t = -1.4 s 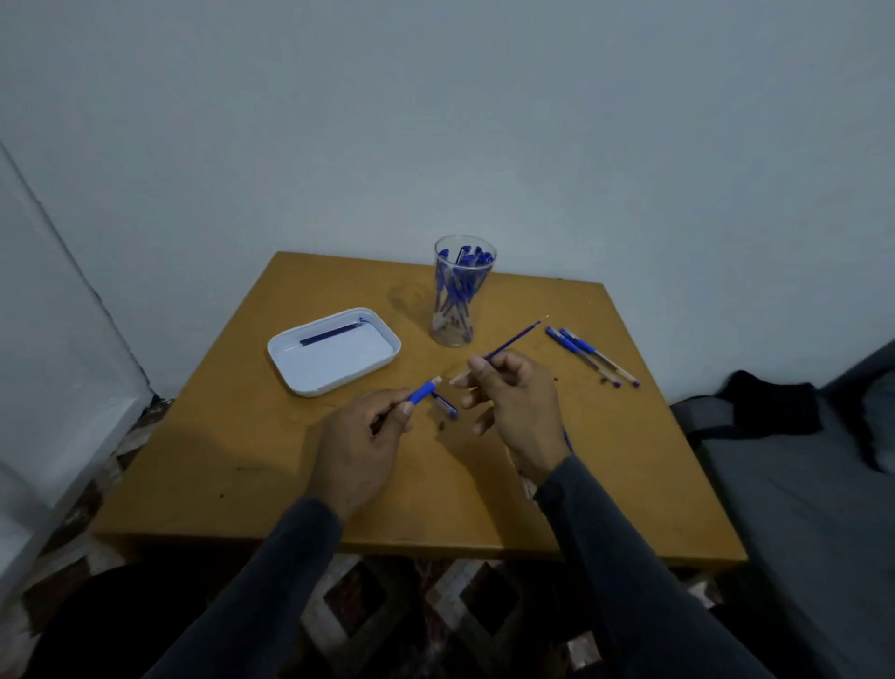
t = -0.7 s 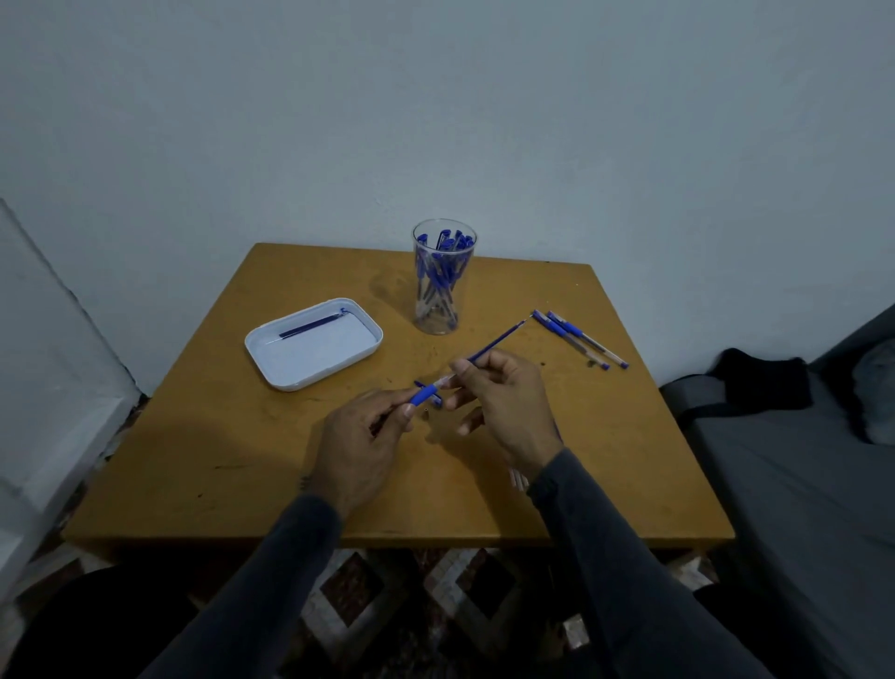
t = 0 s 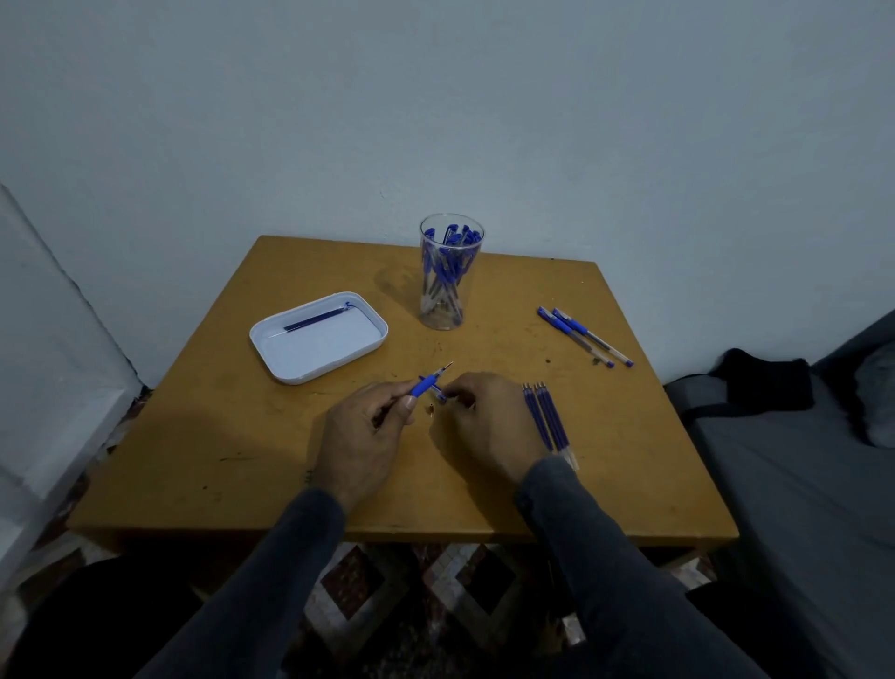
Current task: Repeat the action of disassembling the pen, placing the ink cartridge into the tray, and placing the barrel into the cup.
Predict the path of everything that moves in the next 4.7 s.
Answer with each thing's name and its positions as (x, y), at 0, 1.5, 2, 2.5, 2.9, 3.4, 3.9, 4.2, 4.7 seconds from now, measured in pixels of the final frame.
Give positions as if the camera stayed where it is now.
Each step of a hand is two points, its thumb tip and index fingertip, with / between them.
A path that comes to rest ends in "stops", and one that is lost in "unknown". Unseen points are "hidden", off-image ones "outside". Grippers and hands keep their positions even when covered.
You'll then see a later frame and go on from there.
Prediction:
blue pen cap: (439, 395) (439, 395) (439, 395) (439, 395) (439, 395) (463, 357) (446, 369) stops
small metal pen tip: (429, 409) (455, 387) (451, 394) (448, 395) (427, 357) (435, 365) hidden hidden hidden
left hand: (408, 395)/(417, 377) (416, 407)/(429, 386) (417, 409)/(430, 389) (415, 410)/(426, 389) (394, 391)/(397, 370) (400, 395)/(406, 376) (407, 400)/(414, 379) stops
right hand: (453, 396)/(441, 391) (457, 359)/(463, 400) (450, 386)/(449, 387) (449, 384)/(451, 393) (449, 375)/(451, 379) (462, 355)/(461, 353) (444, 365)/(454, 355) (448, 374)/(452, 366) (431, 379)/(447, 358)

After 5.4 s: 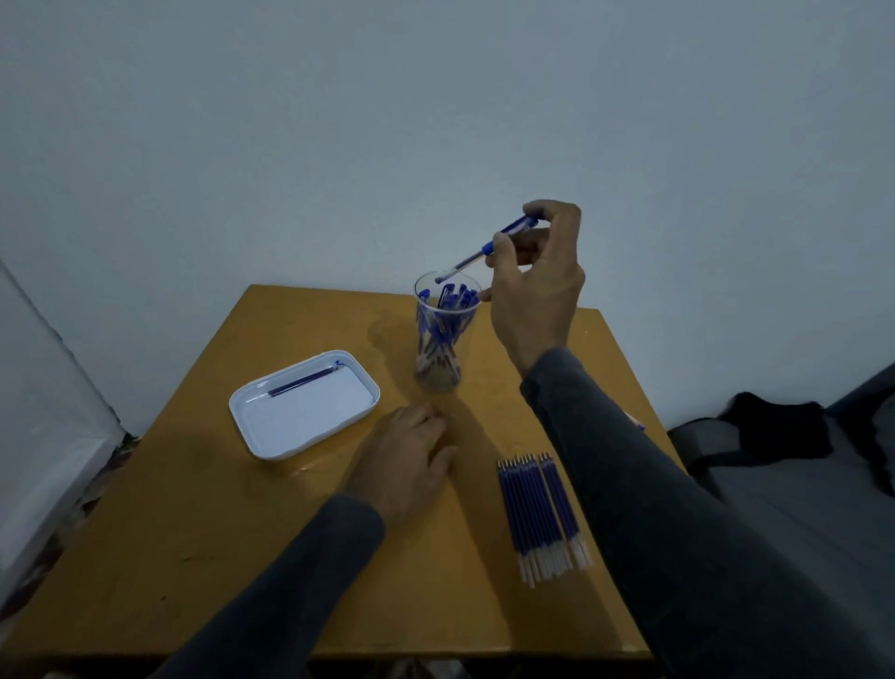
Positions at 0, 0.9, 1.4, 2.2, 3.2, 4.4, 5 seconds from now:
blue-grip pen: (586, 419) (586, 419) (584, 392) (439, 499) (386, 527) (377, 521) (374, 530)
blue pen cap: hidden hidden (549, 376) (440, 428) (420, 476) (445, 463) hidden
left hand: (454, 439)/(451, 410) (464, 431)/(467, 410) (490, 427)/(495, 409) (436, 450)/(438, 441) (393, 502)/(402, 517) (382, 498)/(388, 471) (387, 501)/(390, 467)
right hand: (505, 237)/(527, 214) (537, 328)/(532, 323) (586, 400)/(588, 389) (426, 476)/(454, 401) (409, 480)/(402, 479) (443, 468)/(435, 460) (415, 451)/(423, 491)

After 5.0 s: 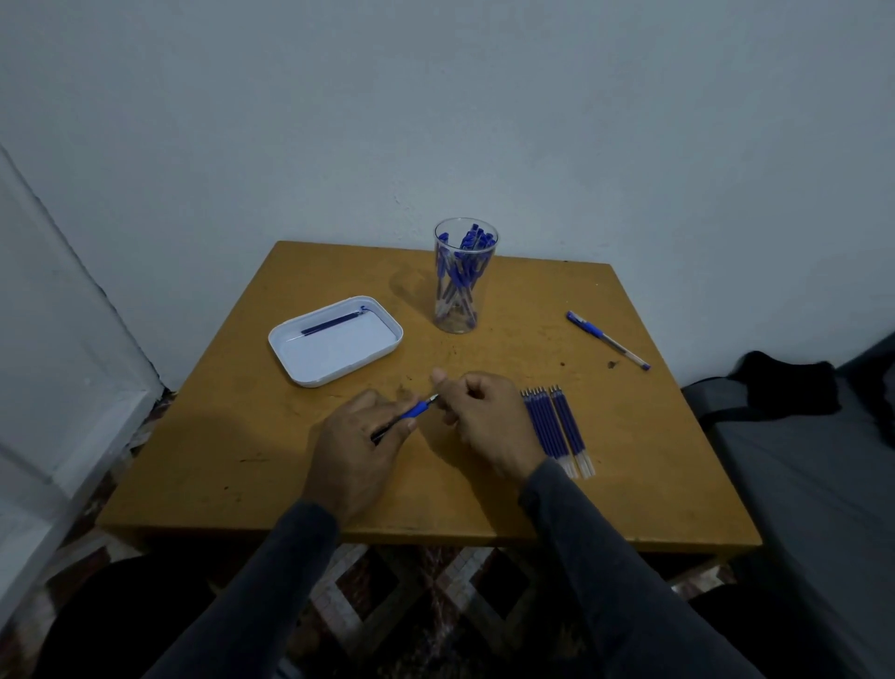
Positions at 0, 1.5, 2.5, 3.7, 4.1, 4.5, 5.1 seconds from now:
blue-grip pen: (407, 414) (410, 413) (413, 408) (409, 409) (406, 402) (327, 363) (235, 356)
blue ink cartridge: hidden (436, 398) (439, 390) (570, 396) (568, 394) hidden hidden
small metal pen tip: (434, 399) (457, 395) hidden (438, 419) stops
left hand: (413, 414)/(415, 387) (409, 414)/(414, 390) (411, 411)/(413, 387) (405, 411)/(407, 387) (403, 403)/(403, 382) (324, 368)/(321, 348) (226, 356)/(231, 339)
right hand: (437, 371)/(444, 409) (463, 384)/(458, 382) (457, 372)/(446, 385) (570, 394)/(567, 406) (564, 391)/(565, 401) (441, 349)/(446, 353) (317, 325)/(308, 325)

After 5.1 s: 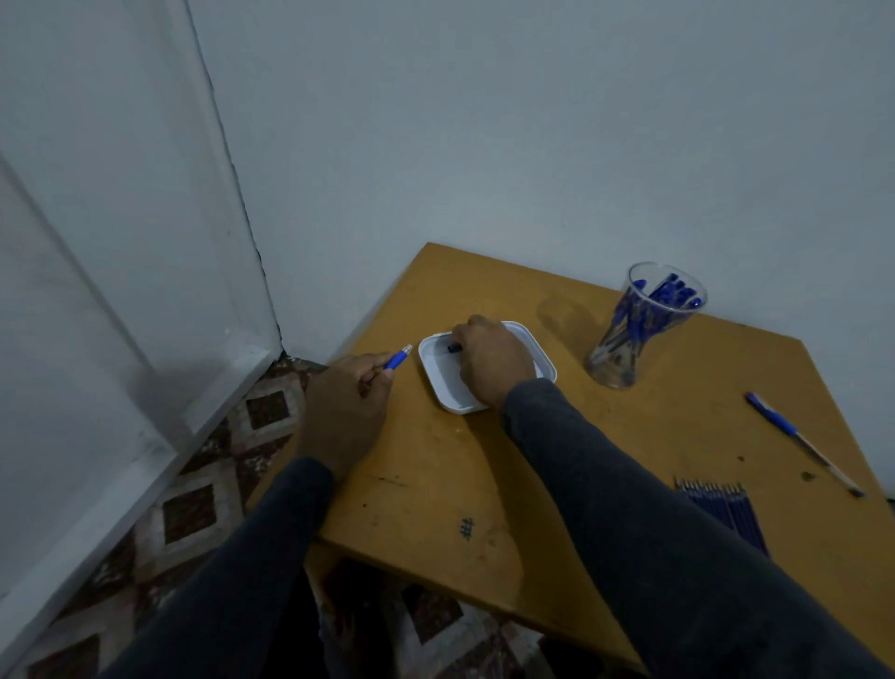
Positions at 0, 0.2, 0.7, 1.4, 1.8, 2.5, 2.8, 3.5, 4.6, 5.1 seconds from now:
blue-grip pen: (392, 364) (390, 364) (398, 364) (569, 432) (601, 465) (598, 468) (594, 467) (594, 466) (598, 480) (598, 481)
blue ink cartridge: (454, 349) (454, 347) (458, 352) (631, 388) (719, 432) (690, 442) (640, 450) (628, 454) hidden hidden
small metal pen tip: (596, 494) (596, 494) (596, 494) (596, 494) (596, 494) (596, 494) (596, 494) hidden (640, 478) (637, 480)
left hand: (385, 364)/(390, 346) (384, 365)/(388, 346) (392, 366)/(395, 347) (565, 438)/(577, 413) (593, 471)/(606, 444) (592, 475)/(599, 447) (591, 473)/(599, 448) (586, 472)/(598, 443) (592, 481)/(608, 454) (591, 481)/(608, 456)
right hand: (469, 346)/(456, 342) (461, 341)/(453, 340) (461, 348)/(457, 349) (624, 413)/(617, 410) (690, 438)/(673, 446) (654, 448)/(641, 449) (643, 447)/(643, 428) (618, 473)/(607, 465) (640, 459)/(638, 479) (633, 463)/(640, 482)

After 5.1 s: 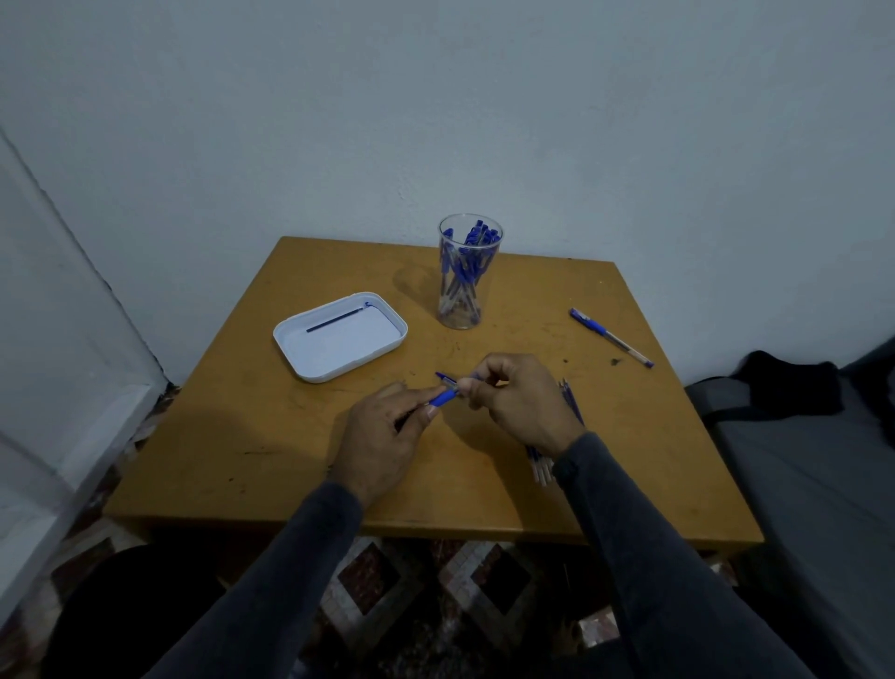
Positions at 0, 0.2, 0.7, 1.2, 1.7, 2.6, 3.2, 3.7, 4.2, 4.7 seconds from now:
blue-grip pen: (436, 400) (438, 402) (407, 374) (425, 384) (436, 392) (437, 387) (516, 183) (470, 237) hidden hidden
blue pen cap: (446, 378) (446, 378) (446, 378) (489, 353) (470, 364) (465, 360) (555, 151) (478, 208) hidden hidden
small metal pen tip: (460, 389) (460, 391) (424, 346) (449, 361) hidden hidden hidden hidden hidden hidden
left hand: (430, 402)/(442, 378) (432, 405)/(443, 381) (403, 383)/(401, 356) (420, 395)/(422, 366) (427, 403)/(433, 373) (427, 401)/(431, 373) (480, 360)/(475, 338) (484, 360)/(481, 341) stops
right hand: (460, 378)/(468, 392) (461, 380)/(464, 388) (459, 374)/(464, 378) (488, 356)/(487, 352) (472, 369)/(474, 343) (453, 370)/(459, 342) (539, 170)/(557, 139) (476, 212)/(479, 201) (537, 260)/(531, 260) (597, 340)/(598, 327)

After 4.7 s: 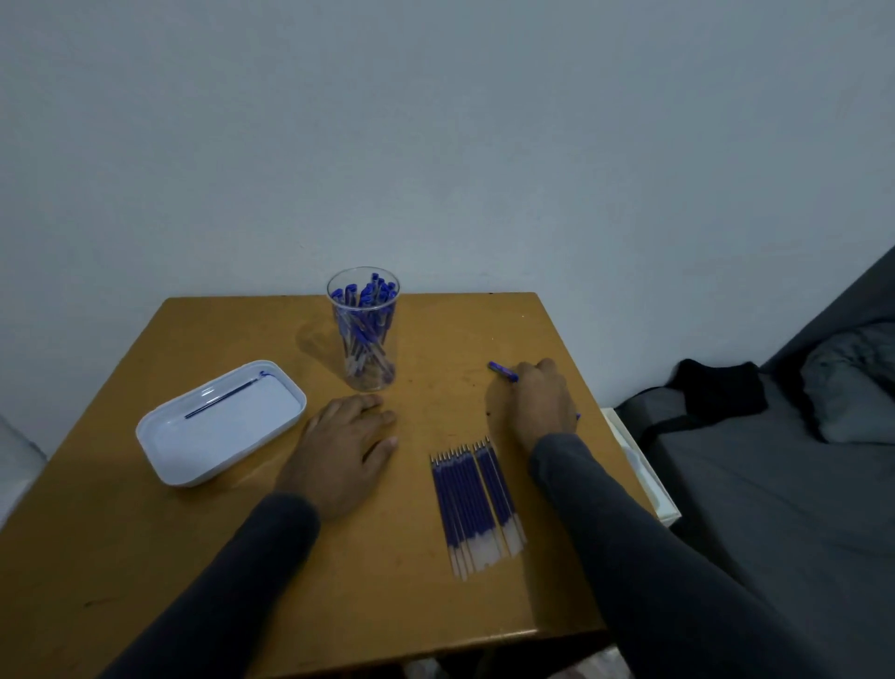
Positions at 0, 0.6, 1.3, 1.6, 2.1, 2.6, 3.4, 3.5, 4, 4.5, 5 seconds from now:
blue-grip pen: (515, 377) (446, 423) (311, 517) (312, 518) (314, 518) (294, 498) (286, 515) (289, 517) (300, 512) (290, 507) (291, 506)
blue pen cap: (499, 370) (434, 377) (349, 486) (345, 490) (347, 499) (361, 476) (321, 510) stops
small metal pen tip: hidden hidden hidden hidden hidden (326, 465) (331, 481) (333, 482) (342, 478) (364, 455) (361, 487)
left hand: (395, 433)/(396, 407) (386, 449)/(393, 437) (333, 514)/(331, 502) (329, 513)/(339, 508) (330, 509)/(345, 503) (300, 490)/(316, 482) (308, 505)/(308, 468) (305, 504)/(309, 467) (306, 505)/(315, 477) (298, 498)/(304, 469) (299, 499)/(303, 467)
right hand: (519, 387)/(520, 371) (437, 403)/(432, 351) (343, 485)/(341, 479) (345, 484)/(340, 482) (352, 487)/(344, 484) (369, 460)/(362, 462) (318, 456)/(346, 487) (321, 461)/(341, 486) (339, 476)/(335, 477) (366, 450)/(365, 456) (357, 484)/(362, 474)

